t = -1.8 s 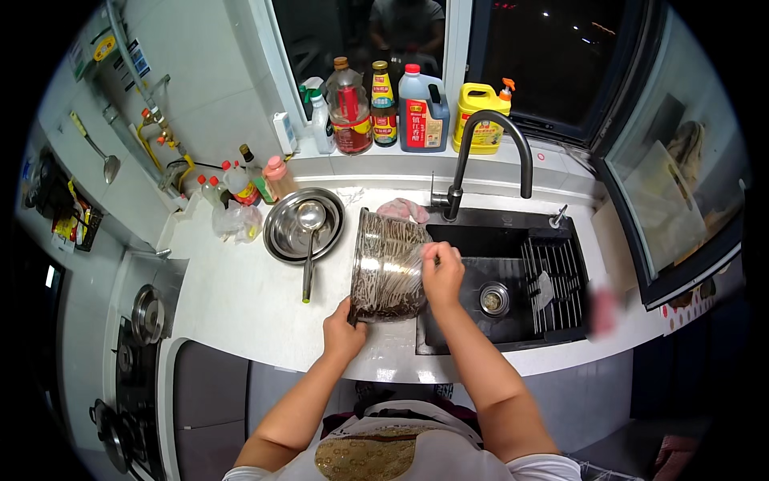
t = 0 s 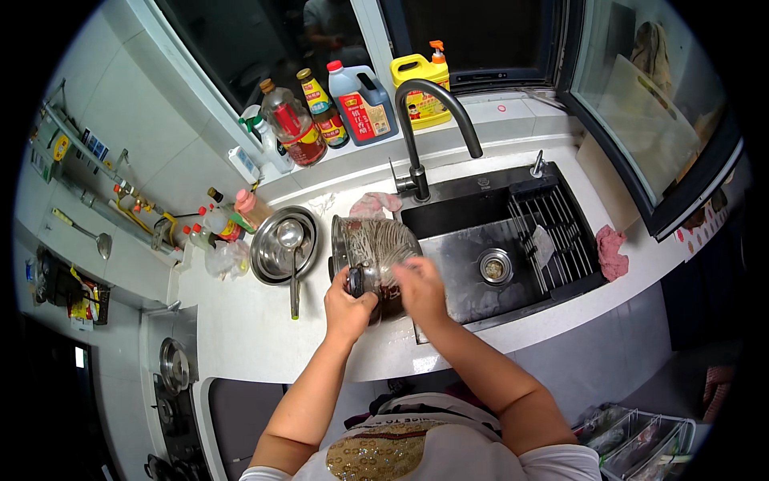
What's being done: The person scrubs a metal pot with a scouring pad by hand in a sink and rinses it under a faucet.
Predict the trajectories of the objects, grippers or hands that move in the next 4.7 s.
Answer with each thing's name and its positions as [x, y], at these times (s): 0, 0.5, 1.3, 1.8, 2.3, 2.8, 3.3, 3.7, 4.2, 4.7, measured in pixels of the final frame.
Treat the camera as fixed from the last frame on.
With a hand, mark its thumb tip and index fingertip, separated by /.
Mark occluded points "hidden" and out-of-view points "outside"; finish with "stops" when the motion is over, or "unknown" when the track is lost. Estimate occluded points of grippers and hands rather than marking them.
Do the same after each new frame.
steel wool scouring pad: [398, 275] [391, 250] [391, 281] [387, 249] [379, 284] [379, 266] [375, 284] [374, 281] [379, 263] [380, 260]
left hand: [370, 293]/[358, 268] [385, 299]/[374, 289] [366, 270]/[363, 275] [364, 269]/[359, 278] [361, 276]/[356, 285] stops
right hand: [401, 273]/[397, 263] [393, 251]/[390, 243] [400, 282]/[389, 271] [393, 260]/[383, 252] [383, 285]/[376, 273] [386, 274]/[381, 268] [385, 285]/[380, 279] [382, 275]/[379, 269] [375, 264]/[381, 254] [374, 265]/[383, 254]

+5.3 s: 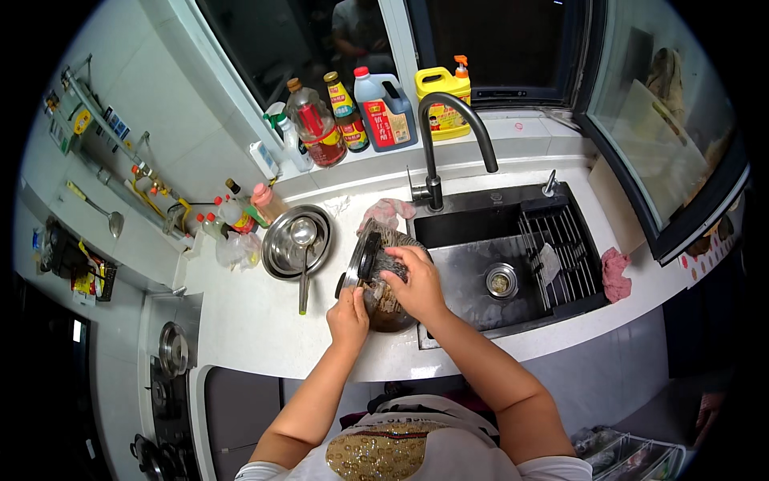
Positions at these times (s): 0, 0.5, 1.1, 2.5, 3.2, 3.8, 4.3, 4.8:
steel wool scouring pad: [389, 267] [382, 273] [389, 255] [386, 281] [381, 280] [391, 281] [387, 265] [394, 272]
left hand: [360, 286]/[358, 290] [363, 274]/[362, 274] [362, 272]/[360, 275] [368, 268]/[364, 275] [370, 269]/[365, 280] [373, 275]/[368, 284] stops
right hand: [384, 271]/[388, 254] [385, 273]/[384, 262] [382, 259]/[398, 245] [391, 276]/[391, 270] [390, 278]/[388, 273] [402, 278]/[406, 282] [396, 266]/[395, 270] [408, 273]/[411, 276]

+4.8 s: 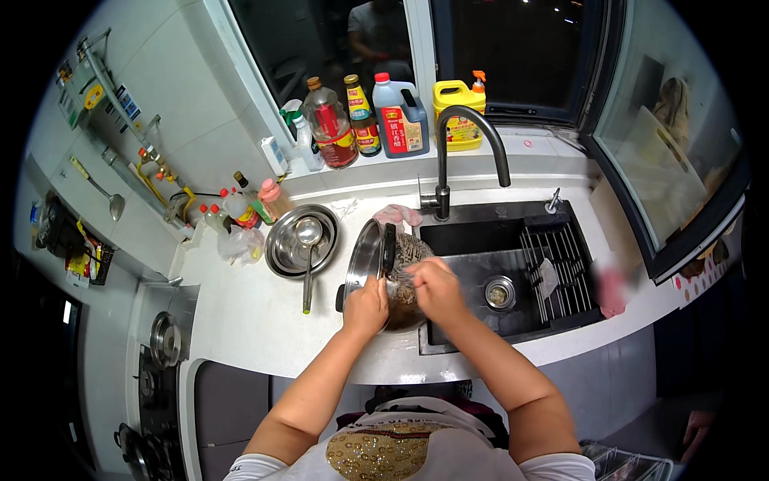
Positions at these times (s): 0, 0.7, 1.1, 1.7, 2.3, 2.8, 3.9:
right hand: [418, 278]/[421, 282] [405, 274]/[410, 272] [404, 272]/[414, 270] [403, 272]/[413, 273] [403, 273]/[411, 273] [399, 282]/[409, 282] [408, 284]/[416, 283]

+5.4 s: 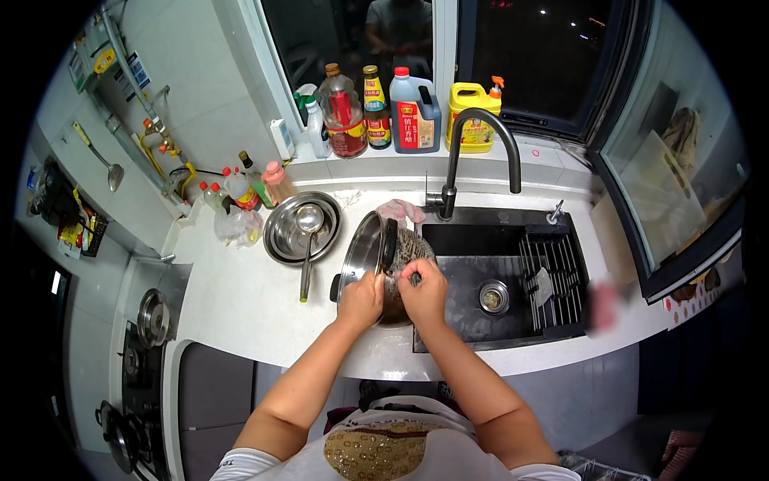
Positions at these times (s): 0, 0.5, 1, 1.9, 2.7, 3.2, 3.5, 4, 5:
steel wool scouring pad: [407, 278] [406, 276] [405, 288] [405, 271] [408, 267] [409, 264] [409, 267] [412, 265] [403, 262]
right hand: [403, 276]/[408, 277] [402, 270]/[407, 273] [400, 280]/[404, 281] [402, 263]/[408, 265] [404, 267]/[417, 260] [403, 268]/[419, 258] [404, 269]/[416, 259] [409, 269]/[411, 258] [397, 267]/[402, 254]

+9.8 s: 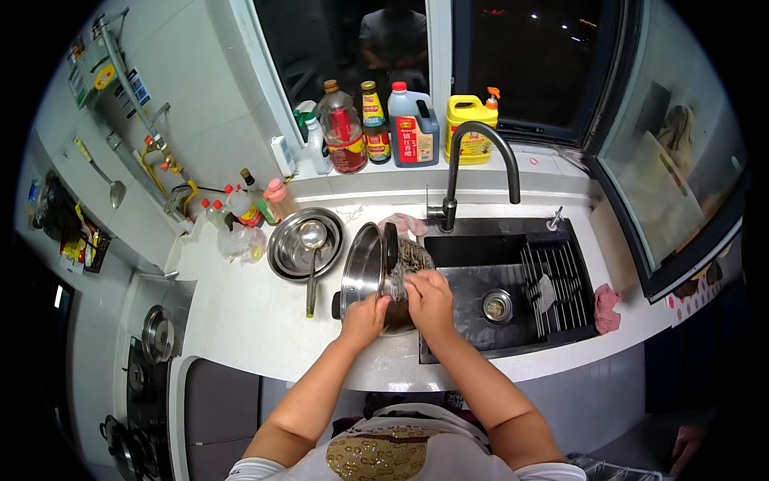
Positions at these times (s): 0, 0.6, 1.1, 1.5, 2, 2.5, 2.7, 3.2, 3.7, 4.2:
left hand: [387, 298]/[380, 302] [388, 301]/[380, 304] [386, 294]/[375, 272] [387, 297]/[376, 271] [388, 297]/[379, 275] [384, 292]/[377, 273] [384, 291]/[376, 274] [389, 296]/[381, 278] stops
right hand: [405, 287]/[404, 281] [403, 274]/[403, 267] [399, 292]/[399, 280] [398, 275]/[399, 270] [403, 290]/[402, 284] [404, 271]/[404, 265] [408, 278]/[407, 271] [403, 269]/[404, 264] [400, 284]/[399, 279] [401, 276]/[402, 269]

